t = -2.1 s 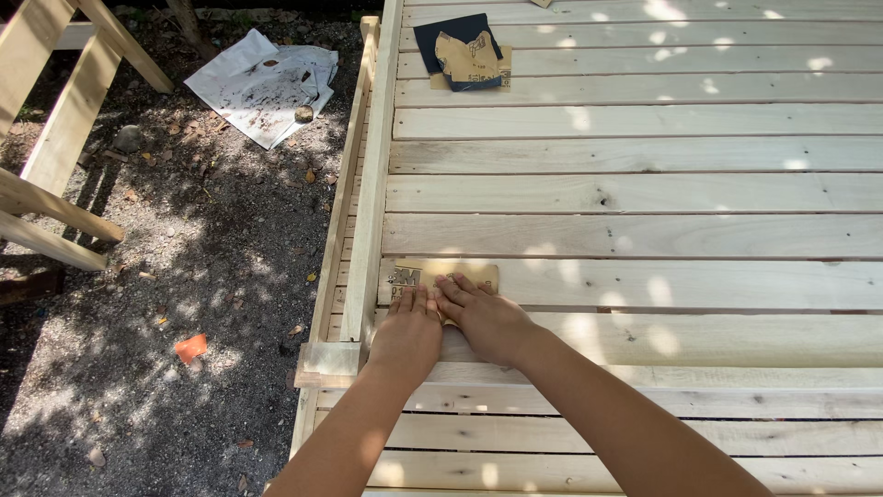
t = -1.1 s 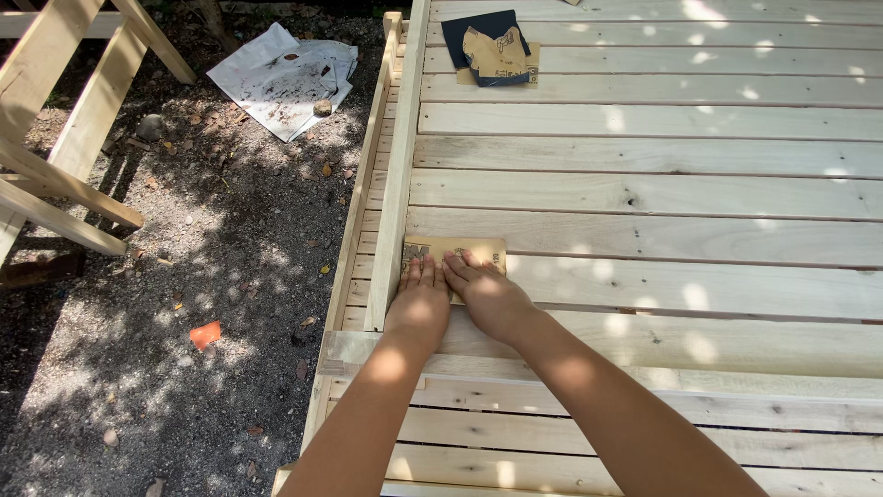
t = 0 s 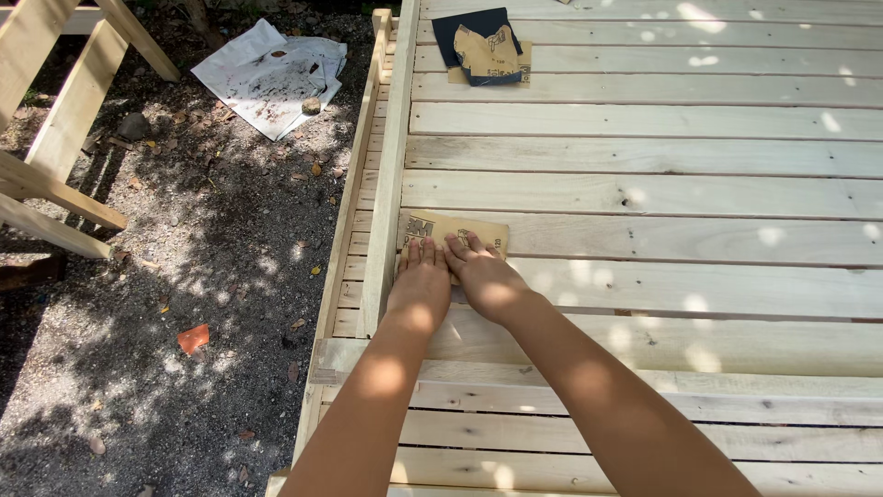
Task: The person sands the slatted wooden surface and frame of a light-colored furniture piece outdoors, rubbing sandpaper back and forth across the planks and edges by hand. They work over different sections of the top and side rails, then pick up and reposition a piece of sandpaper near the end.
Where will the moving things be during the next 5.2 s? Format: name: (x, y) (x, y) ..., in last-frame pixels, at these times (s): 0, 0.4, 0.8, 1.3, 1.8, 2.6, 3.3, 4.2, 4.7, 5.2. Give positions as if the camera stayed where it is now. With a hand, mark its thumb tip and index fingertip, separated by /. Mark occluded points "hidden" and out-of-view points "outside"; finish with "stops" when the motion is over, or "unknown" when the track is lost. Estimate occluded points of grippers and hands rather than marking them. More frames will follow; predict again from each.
tan folded sandpaper sheet: (454, 244) (455, 241) (461, 270) (473, 279) (482, 290) (487, 238) (445, 281) (449, 272) (449, 263) (451, 263)
left hand: (439, 274)/(439, 238) (439, 264)/(441, 231) (443, 299)/(446, 263) (452, 316)/(457, 279) (463, 329)/(466, 289) (472, 265)/(473, 231) (424, 317)/(424, 275) (431, 299)/(427, 259) (433, 285)/(428, 247) (431, 286)/(427, 247)
right hand: (467, 276)/(437, 244) (466, 268)/(437, 238) (472, 298)/(447, 269) (494, 315)/(460, 281) (508, 328)/(471, 295) (491, 271)/(473, 241) (444, 310)/(428, 272) (452, 307)/(429, 262) (456, 312)/(429, 260) (454, 304)/(426, 256)

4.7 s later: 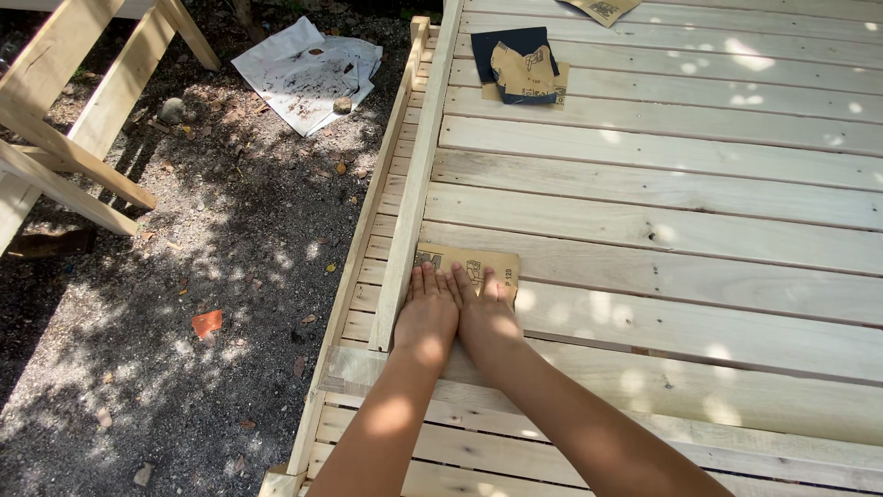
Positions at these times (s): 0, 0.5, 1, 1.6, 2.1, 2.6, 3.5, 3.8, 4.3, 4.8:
tan folded sandpaper sheet: (465, 277) (466, 277) (466, 277) (469, 246) (468, 255) (458, 299) (467, 263) (467, 249) (471, 261) (469, 253)
left hand: (446, 298)/(445, 259) (445, 299)/(444, 259) (444, 305)/(444, 262) (451, 272)/(450, 225) (451, 277)/(449, 237) (435, 332)/(433, 291) (457, 288)/(451, 250) (459, 266)/(455, 227) (456, 284)/(460, 241) (460, 283)/(449, 236)
right hand: (467, 327)/(444, 272) (466, 320)/(443, 269) (465, 324)/(445, 271) (461, 275)/(443, 228) (460, 286)/(445, 240) (450, 347)/(432, 298) (470, 302)/(448, 256) (467, 282)/(449, 235) (466, 304)/(464, 257) (461, 287)/(453, 245)

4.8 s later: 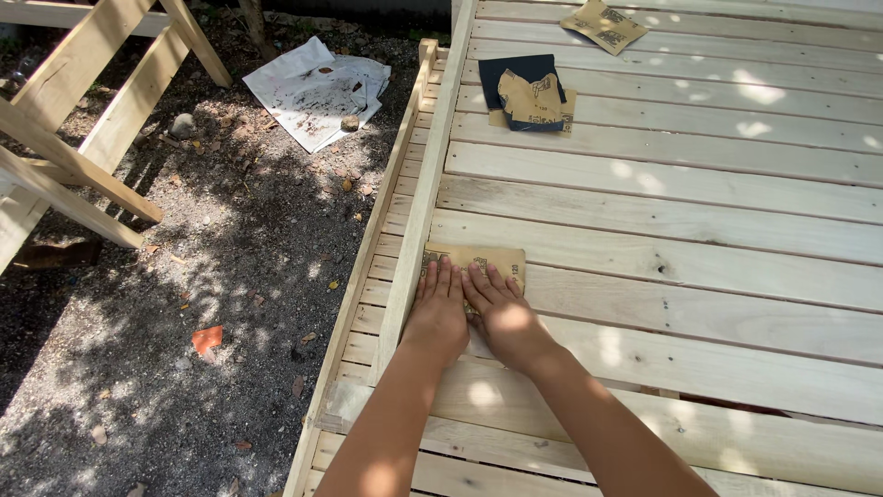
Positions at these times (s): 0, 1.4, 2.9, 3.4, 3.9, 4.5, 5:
tan folded sandpaper sheet: (473, 277) (471, 288) (470, 281) (470, 332) (469, 303) (471, 275) (471, 258)
left hand: (464, 308)/(453, 260) (454, 310)/(460, 266) (455, 300)/(456, 257) (455, 370)/(454, 323) (454, 331)/(455, 286) (457, 297)/(458, 257) (458, 275)/(457, 235)
right hand: (464, 313)/(457, 269) (487, 323)/(462, 280) (468, 307)/(456, 263) (480, 373)/(461, 325) (476, 340)/(459, 292) (464, 304)/(459, 263) (467, 284)/(456, 240)

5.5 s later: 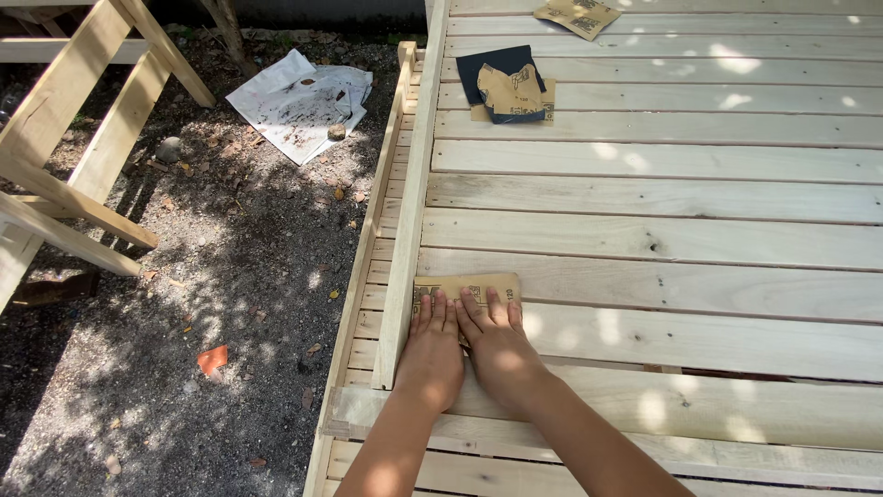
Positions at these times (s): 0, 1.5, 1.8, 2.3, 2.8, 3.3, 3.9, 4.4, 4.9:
tan folded sandpaper sheet: (466, 308) (496, 252) (506, 297) (513, 247) (526, 275) (547, 333) (569, 335) (573, 284) (580, 248)
left hand: (451, 343)/(449, 296) (492, 272)/(485, 236) (495, 334)/(495, 287) (507, 269)/(505, 231) (516, 309)/(511, 266) (537, 377)/(532, 327) (555, 380)/(552, 333) (564, 321)/(562, 277) (577, 279)/(572, 241)
right hand: (479, 351)/(457, 302) (490, 289)/(489, 245) (516, 335)/(501, 291) (506, 277)/(505, 235) (524, 311)/(520, 263) (560, 382)/(546, 328) (584, 381)/(565, 329) (589, 320)/(569, 276) (585, 280)/(580, 238)

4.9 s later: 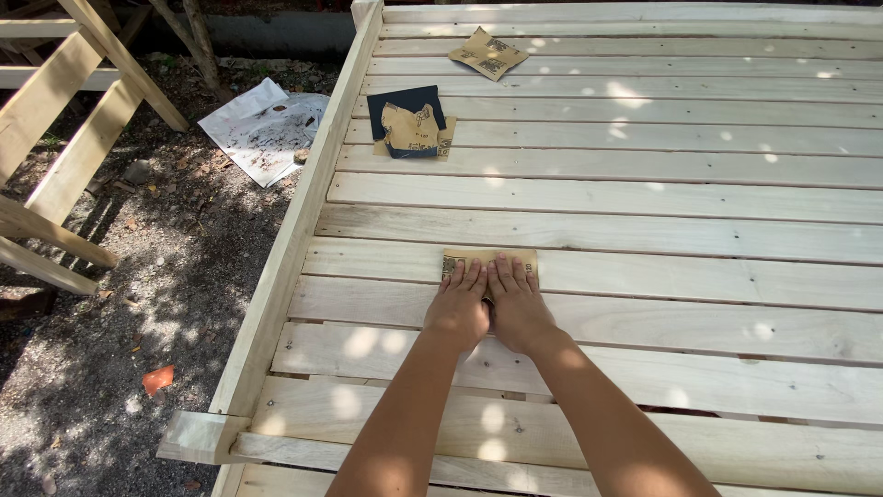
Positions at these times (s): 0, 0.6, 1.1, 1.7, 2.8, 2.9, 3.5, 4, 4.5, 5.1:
tan folded sandpaper sheet: (490, 275) (497, 299) (520, 301) (527, 295) (529, 349) (528, 348) (533, 301) (533, 291) (541, 305) (550, 279)
left hand: (484, 305)/(484, 267) (448, 338)/(425, 297) (453, 330)/(440, 291) (461, 312)/(452, 273) (462, 312)/(455, 275) (462, 312)/(454, 275) (459, 310)/(444, 271) (462, 304)/(447, 267) stops
right hand: (493, 306)/(490, 265) (457, 321)/(460, 279) (469, 303)/(484, 268) (474, 287)/(494, 250) (475, 335)/(488, 297) (472, 339)/(481, 300) (479, 291)/(504, 257) (480, 279)/(501, 246) (487, 294)/(505, 257) (498, 267)/(519, 237)

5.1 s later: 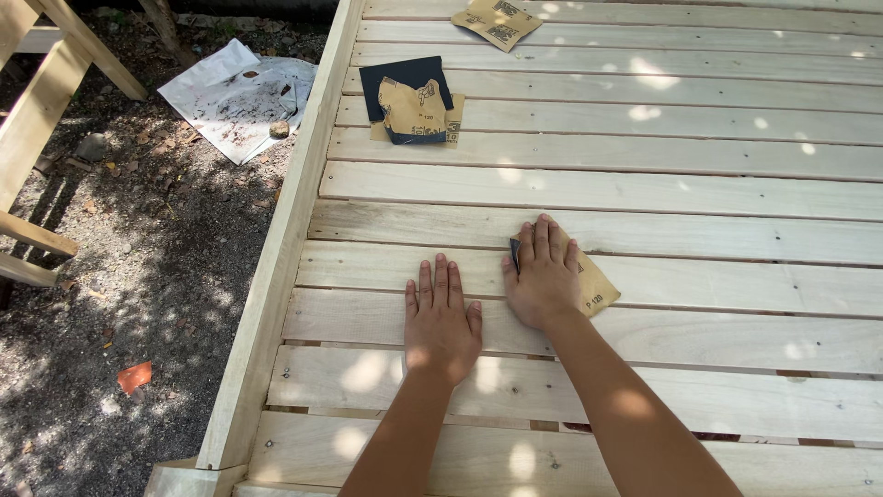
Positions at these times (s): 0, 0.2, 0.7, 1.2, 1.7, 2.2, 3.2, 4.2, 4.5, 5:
tan folded sandpaper sheet: (563, 275) (571, 320) (564, 299) (558, 259) (559, 267) (565, 301) (574, 354) (564, 331) (554, 292) (546, 321)
left hand: (475, 303)/(450, 263) (479, 301)/(451, 262) (479, 296)/(452, 257) (478, 298)/(451, 261) (476, 300)/(450, 261) (477, 302)/(450, 264) (477, 300)/(450, 261) (478, 300)/(452, 260) (477, 301)/(453, 264) (453, 305)/(432, 265)
right hand: (507, 262)/(529, 228) (509, 315)/(529, 271) (505, 288)/(524, 247) (500, 245)/(519, 209) (504, 252)/(526, 217) (505, 283)/(527, 245) (512, 348)/(530, 302) (498, 320)/(520, 276) (493, 270)/(515, 233) (482, 308)/(507, 266)

